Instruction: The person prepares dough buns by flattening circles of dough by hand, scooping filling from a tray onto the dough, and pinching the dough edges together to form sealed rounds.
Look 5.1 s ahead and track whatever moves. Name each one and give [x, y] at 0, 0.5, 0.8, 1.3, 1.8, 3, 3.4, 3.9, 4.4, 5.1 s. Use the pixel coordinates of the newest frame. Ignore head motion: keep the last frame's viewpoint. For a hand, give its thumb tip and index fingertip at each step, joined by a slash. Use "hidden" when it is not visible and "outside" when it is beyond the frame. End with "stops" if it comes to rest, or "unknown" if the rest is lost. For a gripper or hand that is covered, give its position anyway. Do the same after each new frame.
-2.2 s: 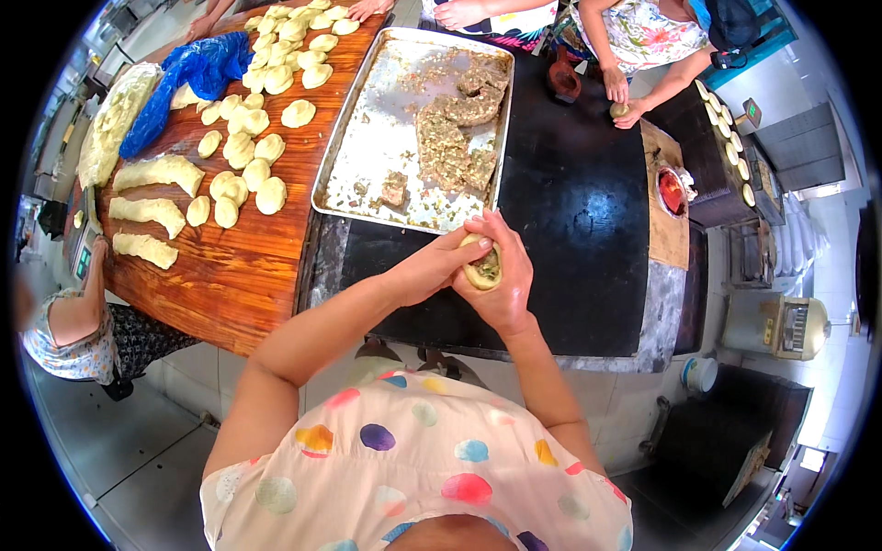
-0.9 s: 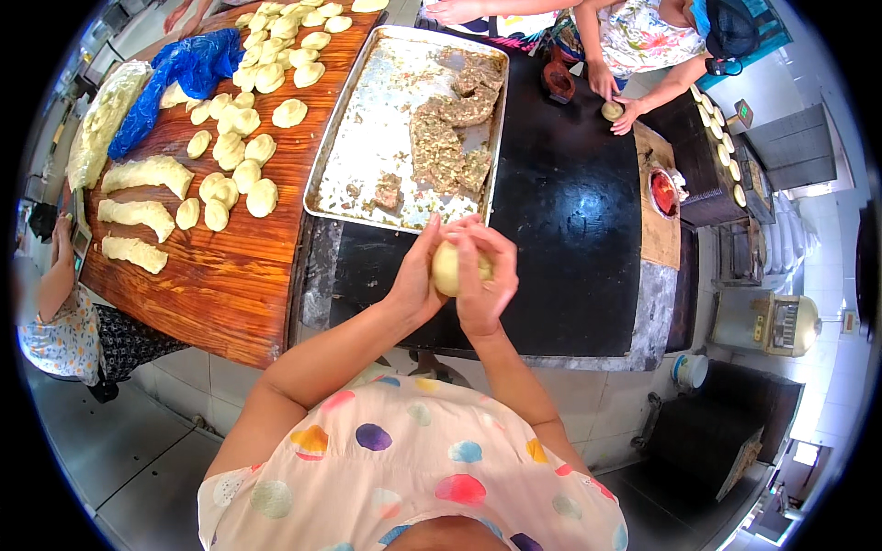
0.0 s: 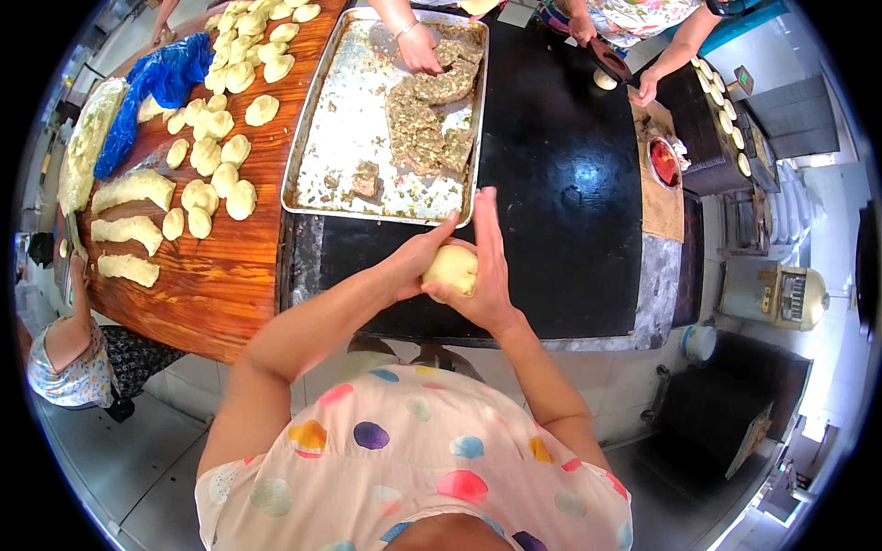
filled dough bun: [452, 271] [455, 285] [514, 240] [561, 157] stops
round piece of dough: [241, 201] [241, 201] [241, 201] [241, 201] [252, 201] [442, 285] [437, 303] [466, 296] [441, 289] [456, 292]
round piece of dough: [200, 222] [200, 222] [200, 222] [200, 222] [208, 224] [364, 267] stops
left hand: [457, 217]/[479, 240] [455, 239]/[467, 248] [485, 211]/[508, 228] [221, 249]/[214, 248] [218, 223]/[206, 230] [426, 289]/[434, 275] [419, 311]/[433, 304] [387, 299]/[395, 297] [405, 328]/[415, 298] [430, 319]/[438, 281]
right hand: [434, 267]/[469, 205] [475, 259]/[467, 254] [544, 213]/[524, 212] [465, 185]/[461, 173] [253, 193]/[276, 174] [467, 262]/[479, 250] [449, 264]/[476, 246] [433, 262]/[458, 242] [447, 275]/[476, 255] [484, 301]/[496, 296]

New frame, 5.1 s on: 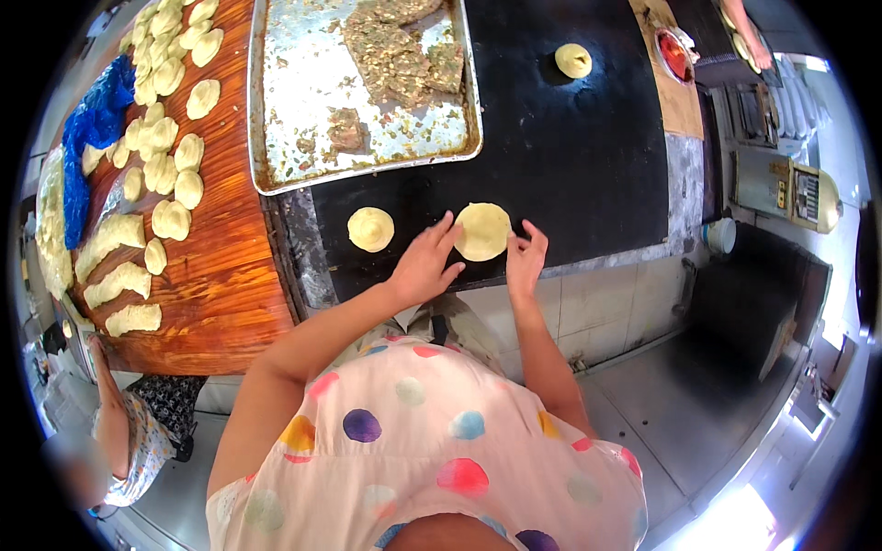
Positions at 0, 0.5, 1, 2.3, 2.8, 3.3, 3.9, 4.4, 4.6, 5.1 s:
round piece of dough: [482, 231] [446, 237] [289, 246] [297, 181] [330, 150] [334, 177] [318, 204] [358, 156] [331, 174] [362, 178]
lump of minced filling: [346, 129] [346, 129] [358, 125] [301, 154] [332, 146] [341, 183] [351, 168] [360, 156] [324, 183] [330, 188]
left hand: [459, 267]/[459, 224] [434, 233]/[445, 229] [281, 241]/[291, 225] [292, 129]/[319, 116] [302, 128]/[328, 109] [325, 159]/[329, 142] [277, 163]/[311, 140] [272, 117]/[335, 103] [277, 147]/[337, 129] [336, 135]/[368, 143]
right hand: [512, 232]/[524, 223] [440, 250]/[449, 241] [363, 143]/[367, 97] [310, 167]/[300, 115] [403, 107]/[365, 90] [353, 151]/[354, 121] [292, 196]/[284, 161] [399, 110]/[372, 103] [344, 144]/[343, 133] [360, 139]/[345, 134]

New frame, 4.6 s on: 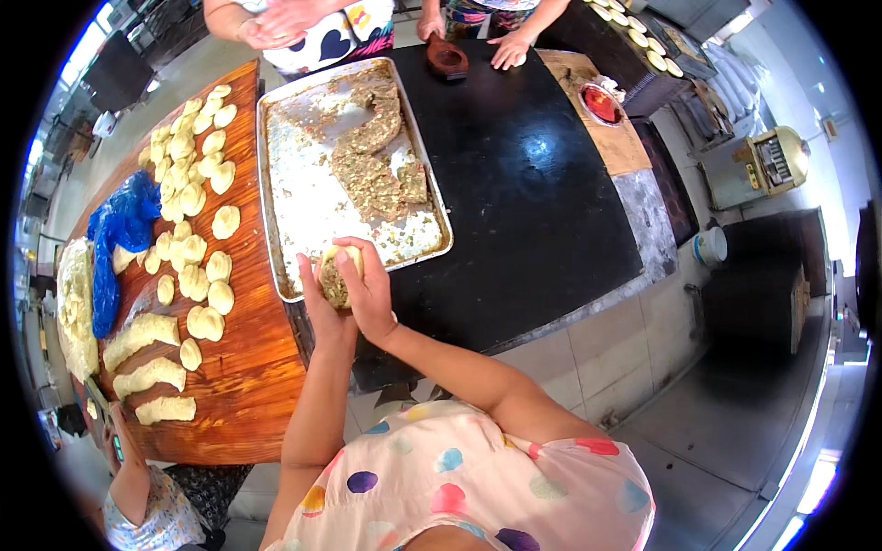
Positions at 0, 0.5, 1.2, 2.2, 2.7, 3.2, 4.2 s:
round piece of dough: [339, 274] [368, 271] [352, 286] [353, 279] [359, 280] [365, 310] [387, 315]
lump of minced filling: [335, 282] [342, 284] [352, 286] [357, 283] [359, 278] [367, 310] [391, 319]
left hand: [298, 259]/[339, 244] [338, 247]/[363, 252] [317, 251]/[349, 254] [335, 265]/[349, 250] [339, 273]/[359, 246] [358, 292]/[373, 265] [375, 296]/[390, 268]
right hand: [345, 252]/[343, 245] [356, 248]/[345, 246] [375, 228]/[335, 249] [363, 254]/[352, 239] [345, 312]/[364, 230] [353, 334]/[348, 252] [376, 330]/[360, 290]

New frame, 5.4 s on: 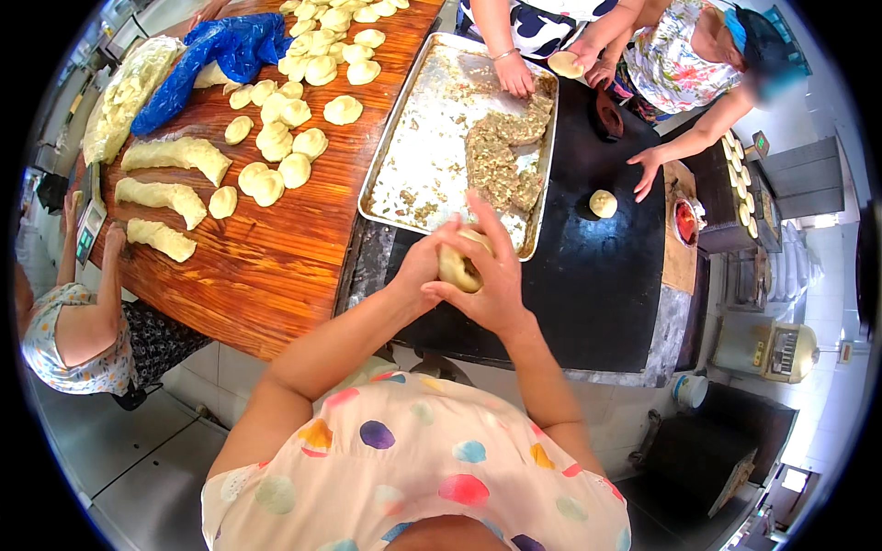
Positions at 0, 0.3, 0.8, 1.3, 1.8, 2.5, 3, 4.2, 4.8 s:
round piece of dough: [463, 260] [452, 261] [467, 267] [471, 280] [468, 295] [618, 247] [635, 238] stops
round piece of dough: [433, 287] [433, 287] [433, 287] [433, 287] [433, 287] [433, 287] [487, 318] [517, 321] [517, 313]
left hand: [448, 213]/[487, 223] [448, 215]/[490, 223] [461, 224]/[496, 237] [475, 243]/[502, 253] [466, 259]/[484, 259] [412, 269]/[405, 258] [478, 320]/[472, 313] [438, 305]/[440, 311] [434, 314]/[438, 316]
right hand: [437, 264]/[453, 245] [440, 251]/[454, 246] [450, 269]/[464, 247] [479, 272]/[483, 235] [463, 283]/[474, 257] [642, 239]/[630, 236] [566, 312]/[565, 304] [528, 274]/[555, 271] [517, 300]/[544, 289]

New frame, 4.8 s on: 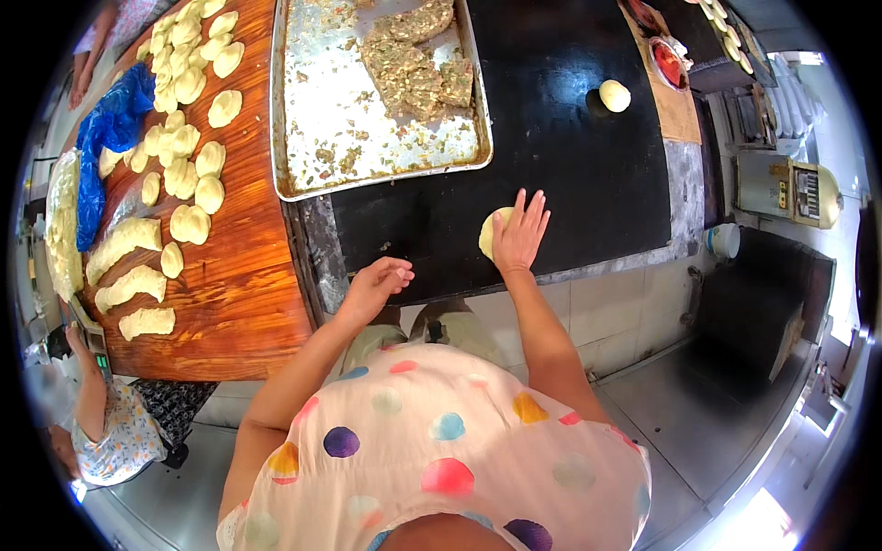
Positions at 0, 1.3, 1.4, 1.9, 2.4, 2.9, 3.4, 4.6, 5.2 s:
round piece of dough: [499, 234] [508, 234] [506, 234] [390, 229] [331, 239] [322, 233] [329, 246] [342, 220] [359, 172]
lump of minced filling: hidden hidden hidden hidden hidden [420, 105] [415, 109] [426, 146] [375, 169]
left hand: [405, 273]/[413, 270] [424, 264]/[432, 265] [430, 260]/[437, 261] [369, 214]/[395, 205] [317, 232]/[333, 222] [316, 227]/[329, 217] [321, 240]/[338, 230] [340, 208]/[355, 203] [346, 145]/[379, 141]
right hand: [500, 214]/[526, 191] [519, 227]/[533, 222] [515, 228]/[526, 228] [448, 188]/[451, 175] [408, 135]/[437, 115] [419, 142]/[425, 126] [417, 126]/[425, 89] [438, 155]/[424, 131] [380, 186]/[366, 129]

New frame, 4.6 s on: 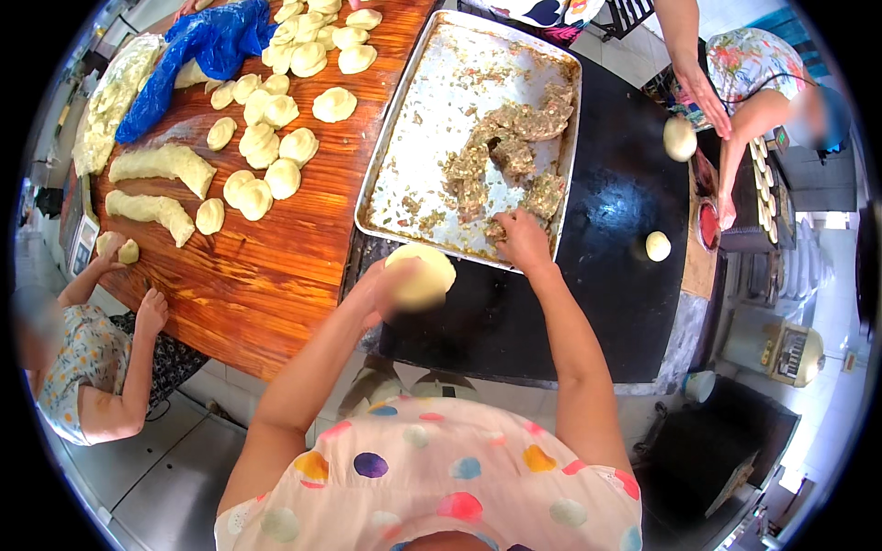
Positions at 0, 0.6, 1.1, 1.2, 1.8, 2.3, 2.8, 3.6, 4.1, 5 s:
round piece of dough: [420, 275] [462, 245] [483, 250] [492, 252] [492, 259] [494, 253] [511, 241] [514, 244] [503, 257] [512, 230]
lump of minced filling: [496, 231] [466, 244] [481, 249] [490, 249] [491, 258] [496, 251] [503, 244] [516, 244] [515, 237] [514, 223]
left hand: [416, 261]/[425, 259] [449, 210]/[474, 218] [477, 224]/[487, 223] [485, 224]/[497, 224] [493, 225]/[501, 231] [501, 207]/[496, 227] [495, 214]/[507, 219] [505, 195]/[520, 203] [520, 231]/[517, 233] [511, 183]/[524, 197]
right hand: [503, 245]/[500, 218] [466, 262]/[477, 208] [506, 245]/[504, 219] [528, 237]/[507, 219] [537, 234]/[513, 217] [515, 223]/[502, 220] [521, 226]/[520, 215] [549, 226]/[527, 212] [540, 232]/[518, 215] [482, 254]/[545, 204]

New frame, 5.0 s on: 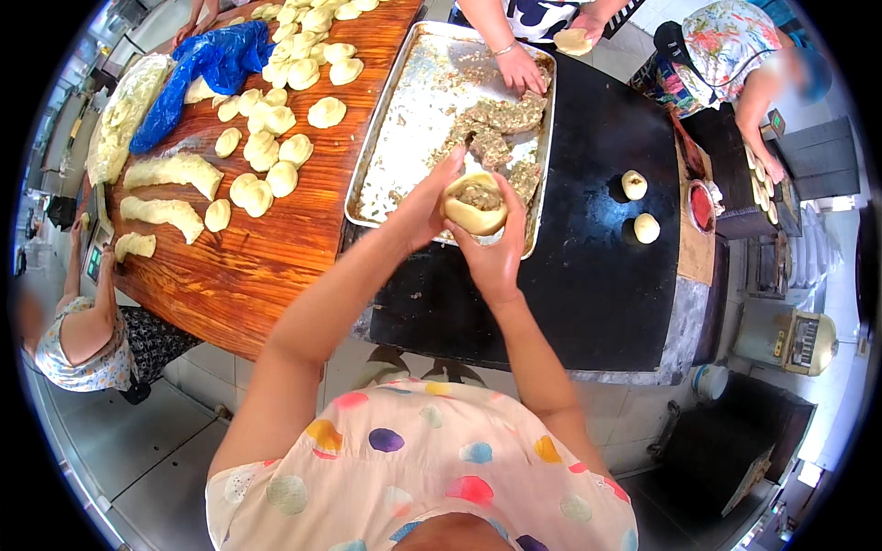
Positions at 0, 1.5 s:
round piece of dough: [475, 204] [517, 240]
lump of minced filling: [477, 197] [531, 227]
left hand: [468, 160]/[488, 176] [515, 212]/[530, 195]
right hand: [449, 228]/[503, 177] [505, 225]/[523, 197]

